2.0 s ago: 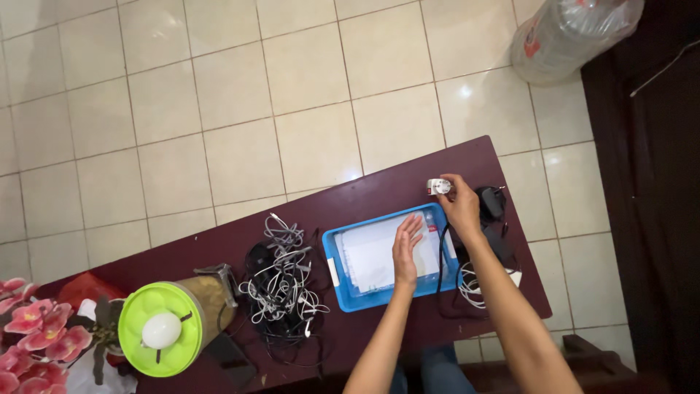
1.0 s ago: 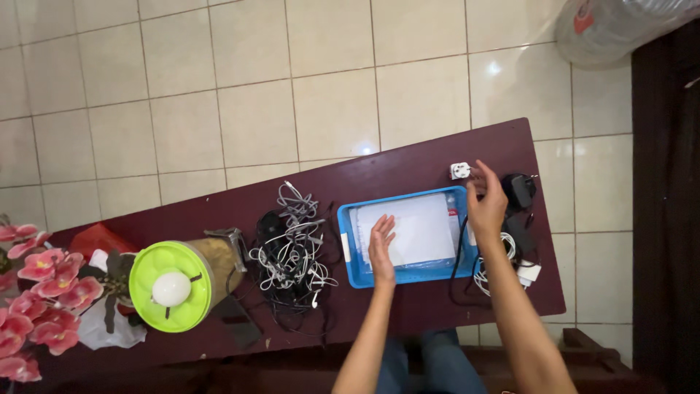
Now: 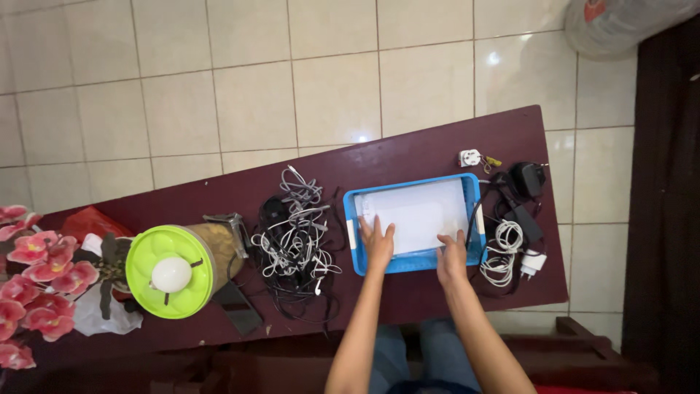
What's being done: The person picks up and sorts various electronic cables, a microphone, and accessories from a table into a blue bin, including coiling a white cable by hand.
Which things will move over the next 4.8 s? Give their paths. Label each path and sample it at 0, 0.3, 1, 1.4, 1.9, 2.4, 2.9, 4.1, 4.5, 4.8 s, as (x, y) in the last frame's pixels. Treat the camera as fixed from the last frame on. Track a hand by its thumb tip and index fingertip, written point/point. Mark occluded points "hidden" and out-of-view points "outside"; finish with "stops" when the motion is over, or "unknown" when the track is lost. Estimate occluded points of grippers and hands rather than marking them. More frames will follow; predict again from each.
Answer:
long white cable: (497, 266) (497, 266) (497, 266) (497, 266) (497, 266) (497, 266) (497, 266) (497, 266) (500, 260) (512, 264)
left hand: (394, 225)/(376, 213) (391, 215)/(363, 205) (378, 230)/(366, 215) (372, 232)/(364, 217) (361, 238)/(356, 220) (342, 237)/(342, 220) (351, 238)/(352, 220) (489, 240)/(496, 228) (490, 241)/(497, 230) (486, 244)/(492, 233)
right hand: (439, 238)/(458, 228) (442, 238)/(458, 229) (447, 240)/(455, 227) (401, 256)/(399, 248) (391, 253)/(392, 250) (371, 206)/(374, 204) (371, 209)/(373, 203) (546, 248)/(546, 241) (519, 270)/(514, 260) (524, 268)/(526, 263)

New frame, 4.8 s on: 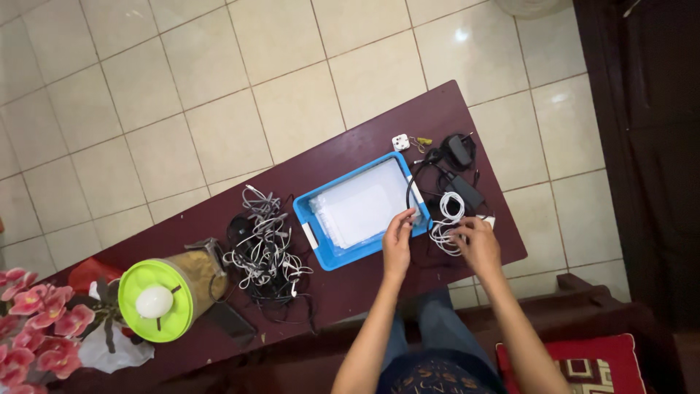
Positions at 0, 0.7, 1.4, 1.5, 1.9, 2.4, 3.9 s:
long white cable: (446, 236) (423, 257) (363, 276) (352, 284) (332, 265) (344, 276) (310, 269)
left hand: (408, 223)/(413, 212) (404, 255)/(417, 267) (351, 318)/(357, 284) (311, 287)/(342, 286) (280, 277)/(312, 265) (329, 297)/(342, 267) (279, 282)/(309, 284)
right hand: (453, 238)/(453, 232) (450, 235)/(446, 233) (362, 267)/(361, 258) (354, 272)/(356, 267) (337, 282)/(328, 266) (343, 321)/(358, 308) (314, 331)/(314, 319)

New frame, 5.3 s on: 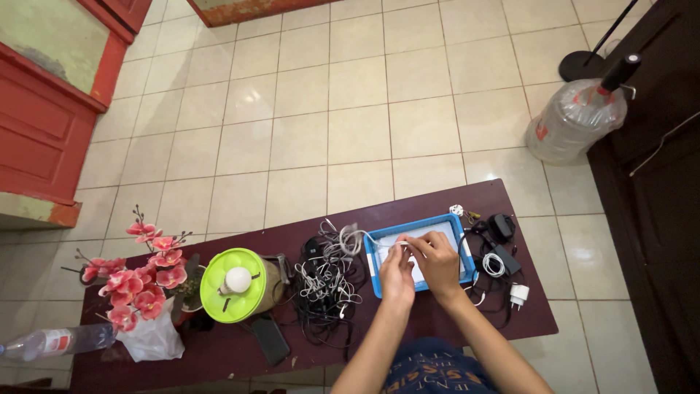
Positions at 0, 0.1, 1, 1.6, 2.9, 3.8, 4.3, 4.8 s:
long white cable: (366, 238) (366, 245) (415, 242) (407, 232) (388, 237) (409, 262) (395, 231) (377, 232)
left hand: (396, 245)/(402, 237) (401, 254)/(406, 245) (405, 232)/(406, 235) (400, 230)/(404, 234) (389, 227)/(391, 213) (403, 253)/(426, 253) (371, 236)/(393, 219) (375, 220)/(366, 199)
right hand: (409, 244)/(409, 238) (414, 241)/(415, 235) (422, 243)/(420, 236) (412, 255)/(414, 246) (400, 277)/(402, 271) (421, 246)/(424, 239) (419, 248)/(416, 243) (416, 276)/(408, 273)

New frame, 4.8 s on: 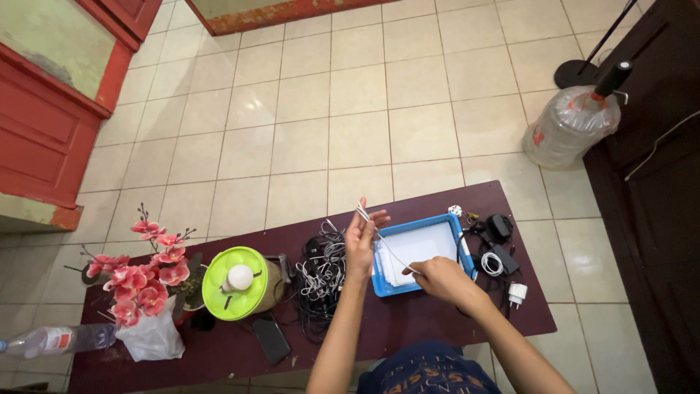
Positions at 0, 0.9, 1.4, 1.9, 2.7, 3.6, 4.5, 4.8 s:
long white cable: (375, 231) (405, 253) (375, 221) (377, 225) (395, 241) (391, 240) (401, 234) (400, 228)
left hand: (374, 219)/(364, 198) (392, 252)/(407, 261) (352, 221)/(367, 218) (354, 223)/(369, 219) (393, 243)/(409, 233) (365, 236)/(384, 236) (380, 232)/(388, 241) (380, 229)/(389, 235)
right hand: (413, 274)/(406, 272) (427, 237)/(420, 230) (420, 247)/(414, 234) (398, 246)/(399, 239) (423, 238)/(418, 234) (414, 230)/(413, 241) (422, 222)/(406, 210) (399, 254)/(399, 230)

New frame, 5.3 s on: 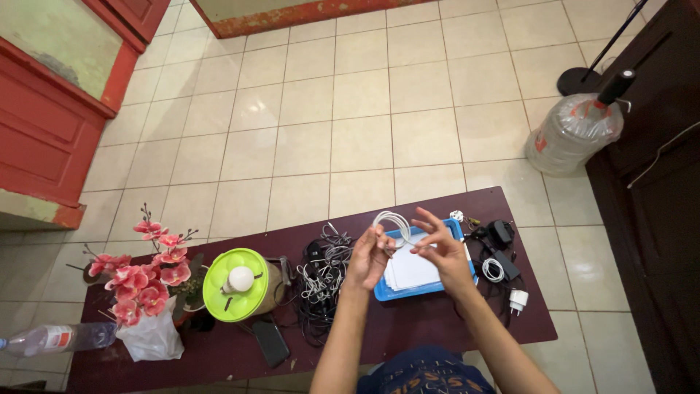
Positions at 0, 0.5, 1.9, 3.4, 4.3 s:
long white cable: (392, 230) (390, 229) (406, 255) (431, 243) (439, 234)
left hand: (369, 227)/(379, 234) (365, 228)/(377, 239) (388, 238)/(403, 238) (424, 244)/(425, 246) (432, 237)/(430, 237)
right hand: (419, 252)/(420, 248) (421, 255)/(422, 255) (417, 246)/(412, 238) (435, 255)/(431, 255) (435, 248)/(446, 246)

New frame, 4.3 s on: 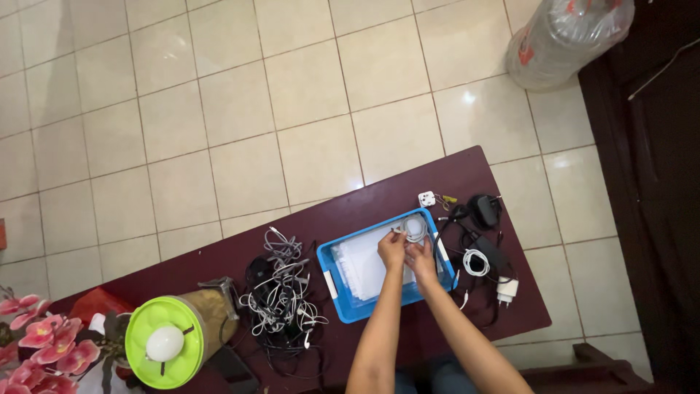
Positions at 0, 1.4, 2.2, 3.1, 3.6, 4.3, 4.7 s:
short white cable: (464, 301) (464, 301) (464, 301) (450, 292) (453, 294) (464, 268) (430, 249)
left hand: (406, 228)/(404, 227) (428, 272)/(427, 253) (433, 277)/(436, 262) (420, 291)/(423, 275) (413, 294)/(416, 277) (420, 279)/(417, 265) (415, 272)/(414, 258)
right hand: (410, 243)/(424, 232) (464, 272)/(459, 264) (491, 257)/(496, 252) (456, 306)/(458, 301) (460, 304)/(461, 301) (482, 272)/(482, 270) (442, 249)/(439, 249)

